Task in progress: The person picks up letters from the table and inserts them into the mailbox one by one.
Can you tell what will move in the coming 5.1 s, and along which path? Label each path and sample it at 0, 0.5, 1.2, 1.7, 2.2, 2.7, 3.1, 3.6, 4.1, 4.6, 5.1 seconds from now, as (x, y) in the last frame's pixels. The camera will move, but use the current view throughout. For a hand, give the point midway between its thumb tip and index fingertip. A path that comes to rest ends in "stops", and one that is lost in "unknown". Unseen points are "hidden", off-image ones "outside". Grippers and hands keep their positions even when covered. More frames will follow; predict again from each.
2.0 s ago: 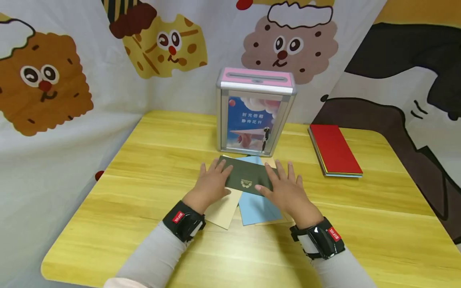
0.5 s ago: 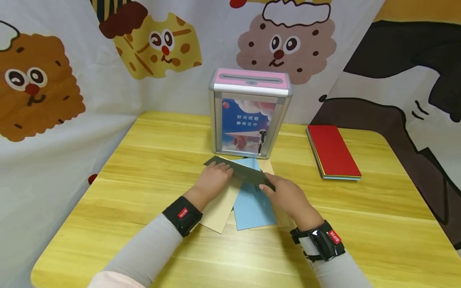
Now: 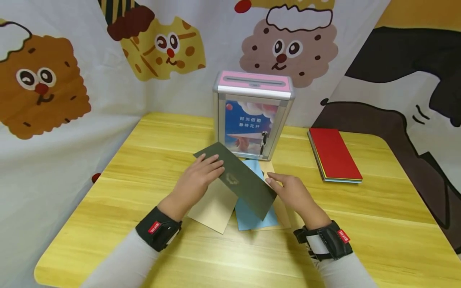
dark green envelope with gold emblem: (237, 178) (241, 186) (253, 125) (257, 59) (268, 47) (265, 46) (260, 57) (262, 65) (264, 69) (257, 72) (254, 79)
left hand: (221, 172) (226, 176) (232, 149) (230, 87) (241, 63) (238, 68) (243, 64) (247, 68) (248, 74) (242, 59) (238, 72)
right hand: (269, 178) (264, 184) (278, 142) (277, 86) (286, 66) (284, 69) (277, 80) (282, 74) (291, 55) (283, 64) (276, 76)

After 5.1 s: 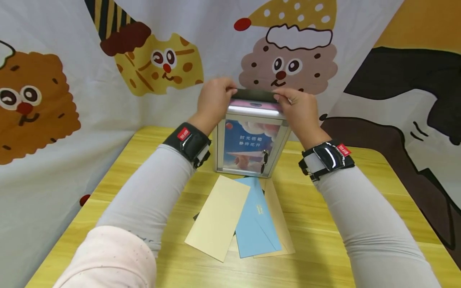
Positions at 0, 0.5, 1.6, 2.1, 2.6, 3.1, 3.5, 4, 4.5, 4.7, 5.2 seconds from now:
cream envelope: (219, 216) (219, 216) (219, 216) (219, 216) (219, 216) (218, 213) (213, 220) (223, 208) (252, 182) (262, 166) (270, 107)
left hand: (239, 88) (238, 95) (197, 150) (207, 205) (211, 214) (207, 210) (203, 213) (204, 210) (230, 190) (236, 177) (239, 125)
right hand: (278, 92) (275, 95) (296, 155) (270, 211) (271, 222) (275, 221) (276, 219) (266, 215) (269, 209) (278, 193) (290, 125)

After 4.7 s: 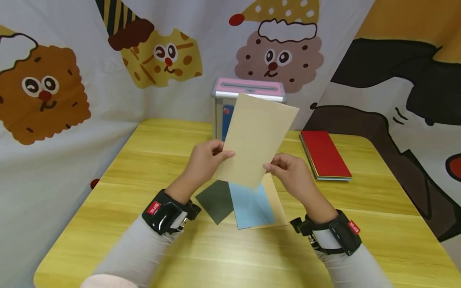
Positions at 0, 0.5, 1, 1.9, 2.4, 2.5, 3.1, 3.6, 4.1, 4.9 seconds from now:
cream envelope: (254, 142) (259, 90) (262, 61) (257, 61) (256, 63) (255, 63) (254, 71) (251, 75) (248, 82) (247, 88)
left hand: (232, 154) (234, 108) (238, 74) (237, 75) (239, 62) (238, 63) (236, 75) (236, 68) (236, 76) (234, 87)
right hand: (269, 168) (278, 107) (280, 73) (273, 82) (271, 84) (271, 84) (279, 57) (276, 64) (270, 78) (268, 90)

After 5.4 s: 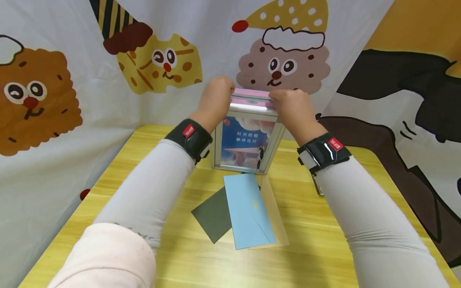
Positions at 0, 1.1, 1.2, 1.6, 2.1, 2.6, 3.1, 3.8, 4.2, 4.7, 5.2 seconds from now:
light blue envelope: (248, 209) (248, 209) (248, 209) (248, 208) (244, 207) (245, 207) (239, 202) (216, 194) (238, 141) (258, 91) (267, 58)
left hand: (234, 94) (235, 207) (239, 210) (236, 209) (236, 207) (236, 207) (225, 199) (197, 196) (218, 158) (230, 116) (237, 82)
right hand: (275, 96) (281, 220) (282, 220) (286, 215) (286, 216) (290, 219) (294, 217) (273, 208) (262, 170) (278, 128) (289, 88)

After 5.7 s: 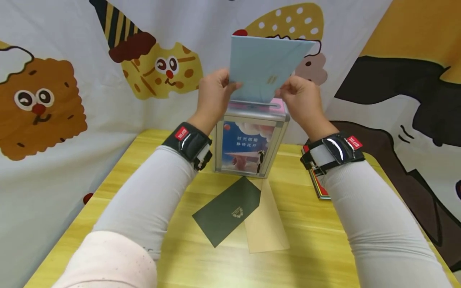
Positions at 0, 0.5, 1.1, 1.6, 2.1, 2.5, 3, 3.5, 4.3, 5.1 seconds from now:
light blue envelope: (262, 70) (258, 73) (261, 80) (257, 86) (254, 91) (255, 95) (257, 99) (256, 103) hidden hidden
left hand: (242, 83) (238, 92) (239, 96) (240, 86) (241, 77) (245, 84) (246, 90) (245, 99) (242, 107) (227, 186)
right hand: (285, 90) (277, 99) (286, 79) (280, 84) (280, 96) (278, 103) (278, 93) (275, 100) (276, 106) (287, 176)

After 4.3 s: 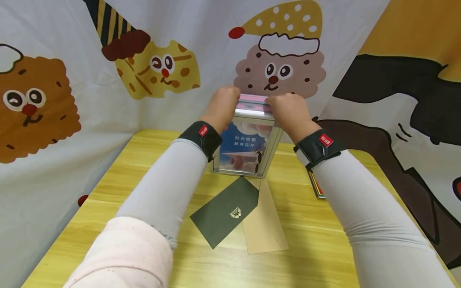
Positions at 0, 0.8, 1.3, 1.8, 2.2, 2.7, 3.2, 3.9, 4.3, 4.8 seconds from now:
dark green envelope with gold emblem: (225, 211) (225, 211) (228, 210) (230, 209) (226, 209) (220, 206) (215, 203) (248, 156) (265, 105) (281, 55)
left hand: (238, 107) (224, 187) (224, 200) (224, 200) (218, 195) (211, 191) (208, 187) (219, 153) (229, 113) (240, 73)
right hand: (273, 105) (284, 177) (274, 199) (276, 204) (277, 204) (274, 205) (268, 208) (262, 179) (274, 148) (285, 99)

